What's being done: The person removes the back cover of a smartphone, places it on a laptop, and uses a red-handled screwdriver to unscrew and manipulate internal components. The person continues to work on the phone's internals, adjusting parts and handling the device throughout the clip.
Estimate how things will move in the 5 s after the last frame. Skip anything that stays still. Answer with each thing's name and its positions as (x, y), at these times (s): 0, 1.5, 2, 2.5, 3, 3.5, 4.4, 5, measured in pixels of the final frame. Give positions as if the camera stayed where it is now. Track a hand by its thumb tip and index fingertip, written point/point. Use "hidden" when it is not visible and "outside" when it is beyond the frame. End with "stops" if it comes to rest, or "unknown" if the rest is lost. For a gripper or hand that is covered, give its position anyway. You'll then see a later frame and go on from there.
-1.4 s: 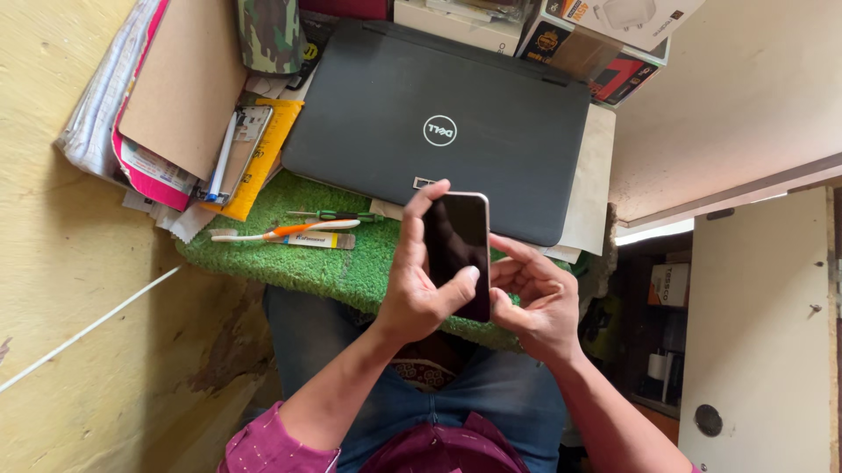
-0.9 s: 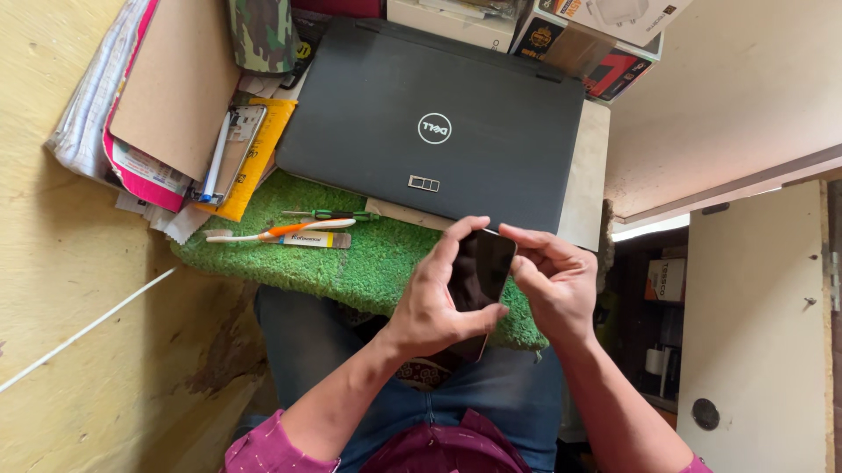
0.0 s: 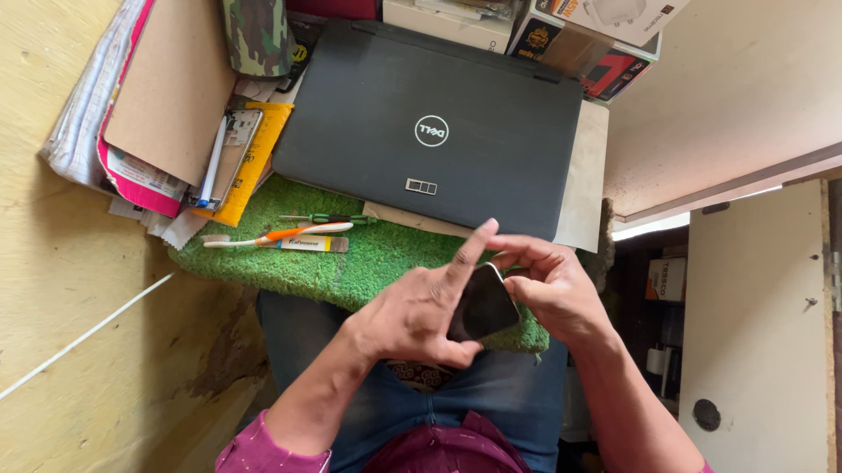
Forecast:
black smartphone: (483, 305) (448, 267) (432, 265) (406, 296) (400, 329) (414, 318) (386, 318) (428, 312)
gold phone back cover: hidden (461, 256) (445, 259) (423, 294) (450, 294) (507, 244) (483, 198) (483, 211)
left hand: (472, 344)/(485, 215) (476, 287)/(410, 204) (449, 281)/(383, 203) (401, 320)/(376, 233) (371, 349)/(373, 251) (364, 309)/(392, 232) (320, 304)/(345, 253) (366, 322)/(374, 283)
right hand: (508, 283)/(492, 246) (494, 324)/(477, 280) (479, 323)/(461, 267) (452, 340)/(432, 297) (478, 337)/(466, 304) (535, 281)/(532, 250) (480, 262)/(529, 193) (446, 383)/(452, 300)

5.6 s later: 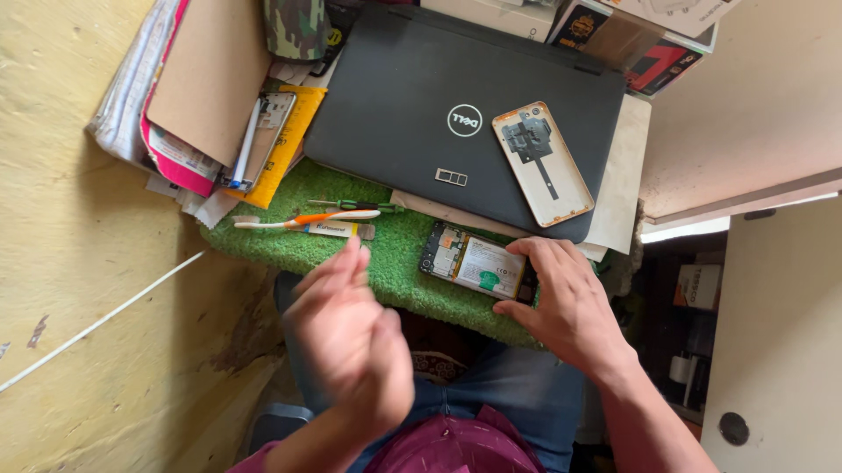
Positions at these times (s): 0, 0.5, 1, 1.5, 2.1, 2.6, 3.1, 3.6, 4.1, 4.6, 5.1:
black smartphone: (479, 264) (453, 241) (453, 241) (453, 241) (453, 241) (453, 241) (436, 225) (448, 215) (455, 203) (447, 194) (447, 194)
red-handled screwdriver: hidden hidden hidden hidden outside outside (629, 385) (517, 217) (515, 223) (530, 216) (516, 220)
left hand: (373, 302)/(322, 263) (341, 438)/(264, 411) outside/(277, 445) outside (523, 333)/(500, 305) (427, 231)/(424, 214) (439, 235)/(444, 198) (461, 245)/(463, 199) (465, 238)/(465, 193) (422, 234)/(433, 177) (424, 230)/(431, 171)
right hand: (494, 310)/(511, 246) (405, 232)/(384, 218) (380, 232)/(379, 231) (447, 285)/(437, 266) outside unknown

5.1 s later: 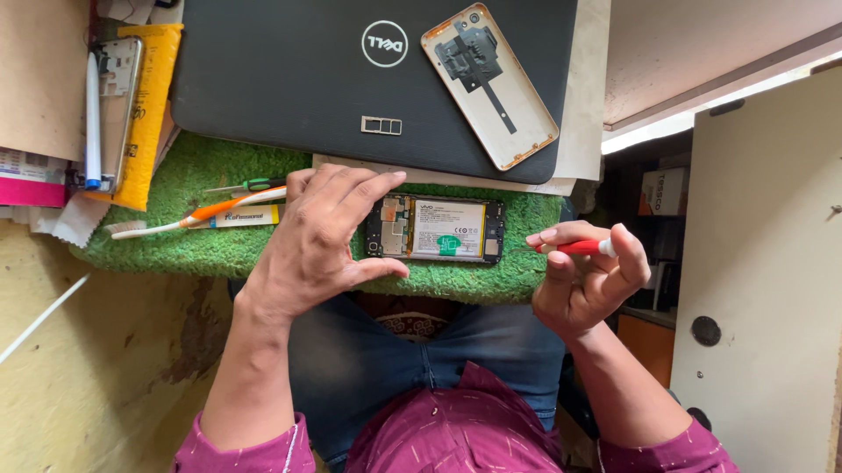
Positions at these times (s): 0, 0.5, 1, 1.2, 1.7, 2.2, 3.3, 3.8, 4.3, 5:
red-handled screwdriver: (571, 247) (572, 246) (558, 244) (554, 248) (556, 254) (533, 276) (532, 283) (535, 288) (535, 294) (538, 302)
left hand: (403, 276)/(394, 176) (230, 216)/(215, 169) (424, 233)/(426, 209) (482, 261)/(485, 229) (482, 267)/(483, 236) (484, 268)/(483, 237) (483, 280)/(483, 241) (492, 284)/(489, 254) (497, 280)/(497, 269) (500, 290)/(493, 274)
right hand: (557, 253)/(623, 229) (561, 247)/(628, 225) (541, 249)/(599, 221) (538, 254)/(593, 228) (536, 258)/(593, 234) (525, 283)/(547, 271) (537, 280)/(549, 261) (540, 282)/(547, 266) (542, 297)/(544, 269) (528, 287)/(546, 264)

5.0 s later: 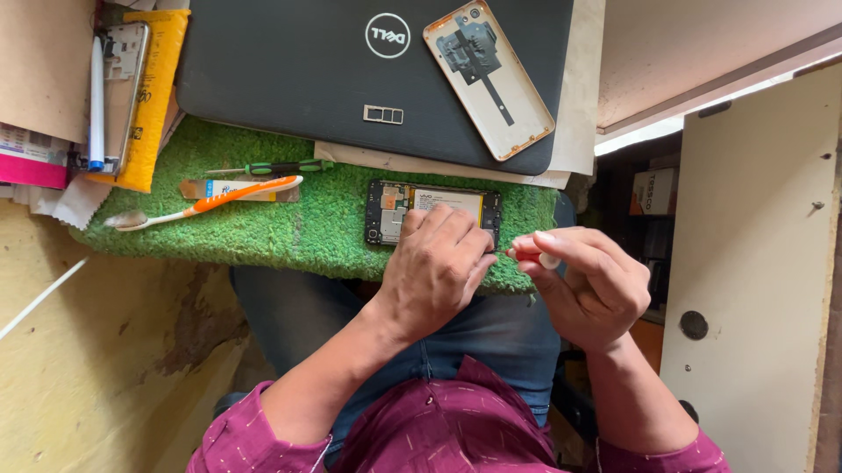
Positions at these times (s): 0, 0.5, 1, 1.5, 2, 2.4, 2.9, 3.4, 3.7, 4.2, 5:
black smartphone: (433, 213) (435, 218) (437, 221) (438, 224) (446, 231) (447, 234) (448, 235) (466, 235) (466, 235) (466, 235) (445, 230)
red-handled screwdriver: (529, 256) (532, 254) (555, 253) (560, 256) (575, 253) (566, 245) (568, 245) (581, 247) (604, 241) (589, 233) (520, 256)
left hand: (494, 262)/(487, 246) (498, 262)/(492, 253) (497, 265)/(492, 257) (502, 263)/(494, 259) (495, 254)/(489, 249) (492, 259)/(487, 254) (493, 268)/(490, 257) (504, 269)/(497, 265) (510, 167)/(518, 158) (473, 208)/(476, 193) (471, 248)/(468, 220)
right hand: (520, 253)/(536, 229) (532, 256)/(550, 236) (557, 255)/(580, 237) (562, 261)/(586, 238) (583, 253)/(605, 231) (573, 243)/(592, 219) (575, 243)/(594, 217) (602, 244)/(628, 220) (621, 236)/(651, 215) (600, 233)/(636, 203) (512, 256)/(529, 239)

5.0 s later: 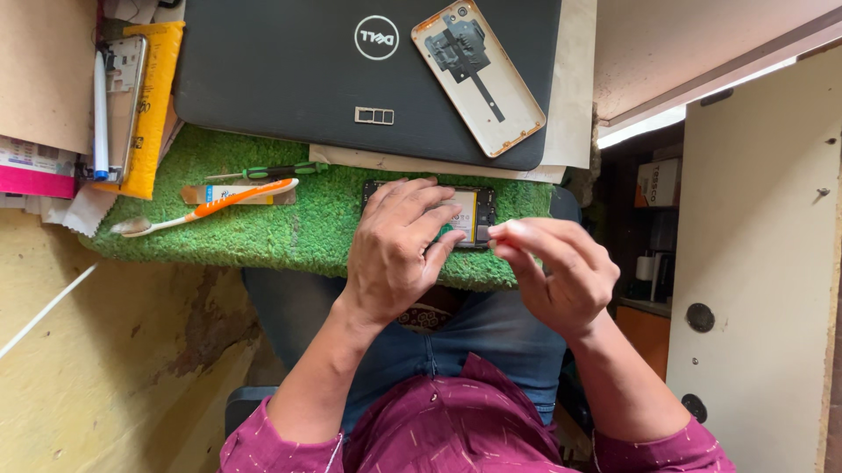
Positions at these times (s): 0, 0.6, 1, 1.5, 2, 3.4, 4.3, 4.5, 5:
red-handled screwdriver: (505, 239) (503, 259) (499, 258) (496, 259) (494, 258) (497, 253) (500, 261) (484, 254) (485, 255)
left hand: (459, 235)/(456, 206) (459, 236)/(455, 209) (458, 238)/(454, 212) (462, 260)/(457, 198) (462, 263)/(460, 193) (463, 265)/(465, 219) (464, 265)/(464, 220) (465, 264)/(462, 227) (471, 258)/(465, 249)
right hand: (499, 240)/(513, 221) (499, 250)/(498, 234) (479, 260)/(501, 231) (478, 264)/(497, 237) (479, 268)/(492, 243) (503, 255)/(500, 240) (485, 262)/(492, 241) (496, 277)/(485, 255) (493, 272)/(491, 250)

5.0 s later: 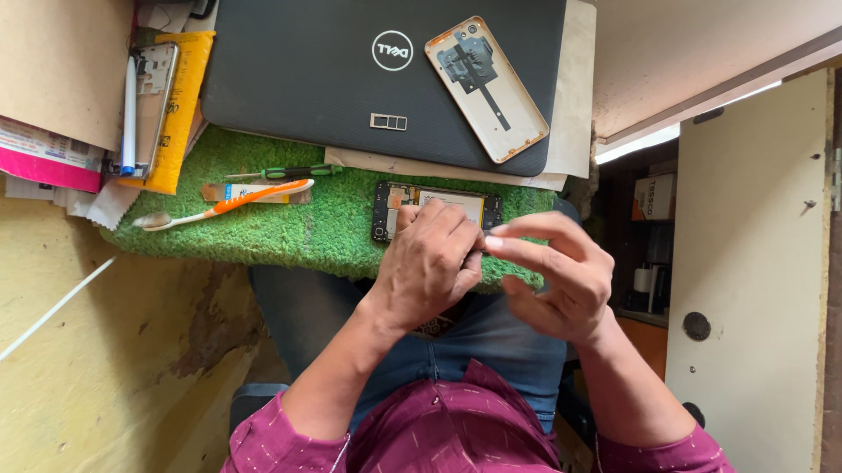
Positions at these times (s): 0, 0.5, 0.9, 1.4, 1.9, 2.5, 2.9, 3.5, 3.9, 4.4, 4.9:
black smartphone: (437, 213) (437, 215) (437, 213) (435, 212) (440, 215) (455, 222) (455, 222) (454, 219) (449, 219) (444, 218) (440, 216)
red-handled screwdriver: (493, 244) (501, 253) (502, 251) (522, 238) (560, 239) (592, 243) (597, 240) (565, 219) (560, 216) (536, 221) (524, 216)
left hand: (479, 252)/(473, 243) (479, 256)/(474, 246) (477, 256)/(473, 244) (478, 253)/(474, 243) (484, 248)/(481, 250) (491, 238)/(478, 230) (513, 135)/(504, 132) (504, 230)/(501, 201) (491, 250)/(490, 197) (484, 257)/(490, 198) (481, 257)/(486, 197)
right hand: (500, 262)/(500, 239) (490, 260)/(505, 231) (495, 256)/(509, 229) (521, 239)/(538, 215) (561, 237)/(584, 215) (593, 237)/(614, 218) (596, 239)/(622, 217) (559, 218)/(581, 193) (556, 214)/(577, 189) (530, 223)/(544, 201) (510, 221)/(524, 189)

